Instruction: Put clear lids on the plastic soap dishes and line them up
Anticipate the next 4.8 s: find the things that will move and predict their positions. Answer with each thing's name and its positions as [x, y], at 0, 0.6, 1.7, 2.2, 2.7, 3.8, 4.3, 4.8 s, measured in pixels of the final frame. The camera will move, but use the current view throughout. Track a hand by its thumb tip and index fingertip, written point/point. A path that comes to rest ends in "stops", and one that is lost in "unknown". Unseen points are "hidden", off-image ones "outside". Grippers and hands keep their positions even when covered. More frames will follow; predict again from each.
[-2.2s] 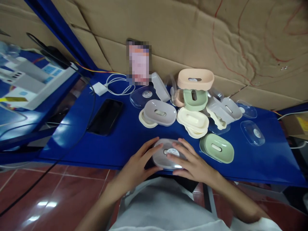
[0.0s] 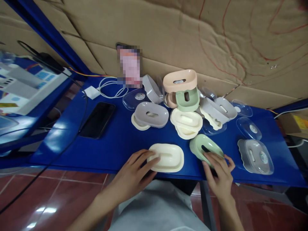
green soap dish: [206, 149] [163, 156] [171, 154] [169, 154] [172, 157] [173, 150] [198, 155] [281, 161]
cream drain tray: [167, 158] [166, 155] [172, 153] hidden hidden hidden hidden hidden
clear lid: [215, 128] [215, 128] [201, 144] [174, 152] [175, 157] [175, 152] [201, 157] [284, 160]
left hand: [152, 169]/[160, 159] [156, 170]/[161, 159] [160, 168]/[163, 162] [160, 168]/[163, 151] [158, 173]/[162, 158] [157, 170]/[161, 154] [155, 165]/[160, 147] [159, 153]/[166, 140]
right hand: [204, 163]/[202, 156] [176, 169]/[168, 160] [206, 159]/[207, 148] [178, 168]/[173, 159] [177, 174]/[173, 160] [181, 168]/[179, 148] [200, 169]/[211, 149] [267, 163]/[298, 165]

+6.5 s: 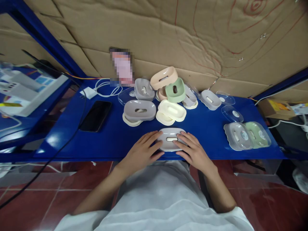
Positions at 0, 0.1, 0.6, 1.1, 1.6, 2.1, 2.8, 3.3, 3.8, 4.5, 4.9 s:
gray soap dish: [172, 139] [173, 140] [173, 139] [172, 139] [171, 140] [172, 141] [170, 142] [173, 141] [243, 104] [236, 108] [237, 109]
clear lid: [232, 114] [232, 114] [221, 113] [212, 116] [196, 123] [189, 133] [170, 140] [174, 139] [244, 103] [237, 106] [239, 107]
left hand: [162, 153]/[163, 145] [163, 152]/[163, 144] [162, 151]/[163, 145] [162, 151]/[163, 145] [162, 151]/[161, 144] [162, 151]/[164, 136] [161, 152]/[162, 139] [161, 152]/[164, 133] [161, 150]/[166, 140] [160, 148]/[164, 142] [160, 147]/[163, 141]
right hand: [179, 152]/[173, 142] [191, 138]/[186, 126] [211, 113]/[220, 106] [207, 121]/[209, 111] [199, 130]/[199, 118] [192, 146]/[192, 131] [174, 156]/[168, 145] [179, 154]/[176, 142] [239, 105]/[249, 101] [228, 105]/[234, 96] [185, 138]/[183, 127]

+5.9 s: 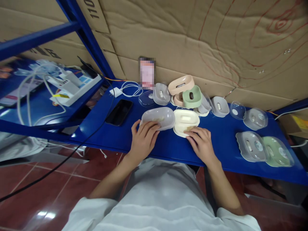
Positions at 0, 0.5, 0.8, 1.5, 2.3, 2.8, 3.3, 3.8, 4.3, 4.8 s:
gray soap dish: [158, 119] [169, 138] [170, 138] [171, 146] [175, 145] [173, 146] [173, 144] [169, 137] [168, 134] [168, 132]
cream drain tray: [185, 127] [194, 132] [193, 132] [173, 136] [175, 135] [174, 137] [178, 135] [180, 131] [171, 134] [194, 136]
left hand: [158, 132]/[162, 127] [165, 149]/[169, 146] [166, 149]/[170, 147] [167, 149]/[171, 135] [166, 147]/[171, 137] [165, 147]/[170, 137] [165, 146]/[169, 132] [163, 143]/[163, 127] [163, 144]/[164, 127] [158, 140]/[161, 135]
right hand: [189, 137]/[185, 133] [203, 140]/[201, 139] [192, 145]/[193, 139] [182, 150]/[177, 144] [184, 148]/[181, 142] [184, 149]/[180, 144] [187, 147]/[187, 141] [188, 144]/[187, 138] [183, 148]/[176, 139] [202, 152]/[199, 145]

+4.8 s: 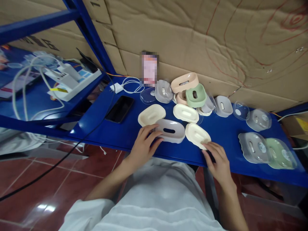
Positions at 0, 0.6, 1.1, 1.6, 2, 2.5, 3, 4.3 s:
gray soap dish: [170, 131] [176, 136] [173, 135] [174, 135] [174, 135] [175, 135] [171, 138] [178, 148]
cream drain tray: [198, 136] [176, 136] [172, 135] [173, 135] [173, 134] [173, 135] [171, 136] hidden
clear lid: [198, 120] [198, 120] [198, 120] [198, 122] [200, 128] [200, 130] [193, 126] [178, 143]
left hand: [160, 138]/[163, 134] [168, 145]/[170, 141] [165, 145]/[166, 142] [166, 145]/[166, 141] [167, 145]/[167, 141] [166, 145]/[168, 141] [164, 147]/[165, 142] [167, 150]/[167, 137]
right hand: [204, 152]/[202, 145] [186, 149]/[185, 136] [179, 149]/[171, 140] [194, 134]/[193, 125] [211, 131]/[206, 130] [209, 132]/[209, 122] [192, 134]/[201, 120] [182, 153]/[182, 137]

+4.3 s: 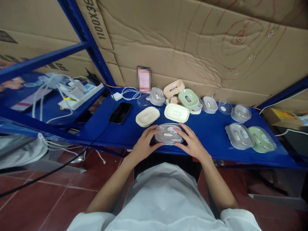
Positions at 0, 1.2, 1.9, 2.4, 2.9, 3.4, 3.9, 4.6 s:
gray soap dish: [168, 135] [168, 135] [204, 124] [208, 126] stops
clear lid: [169, 132] [168, 133] [205, 122] [209, 124] stops
cream drain tray: [148, 117] [148, 117] [150, 121] stops
cream drain tray: [177, 113] [177, 113] [177, 113] [177, 114] [174, 120] [176, 131] [177, 130] [172, 127]
left hand: [161, 143]/[161, 131] [162, 143]/[161, 129] [150, 132]/[148, 128] stops
right hand: [175, 144]/[174, 129] [172, 145]/[170, 130] [203, 133]/[204, 121] [185, 124]/[179, 121] [184, 124]/[180, 122] [184, 124]/[181, 119] [179, 140]/[172, 132] [158, 105]/[160, 95]

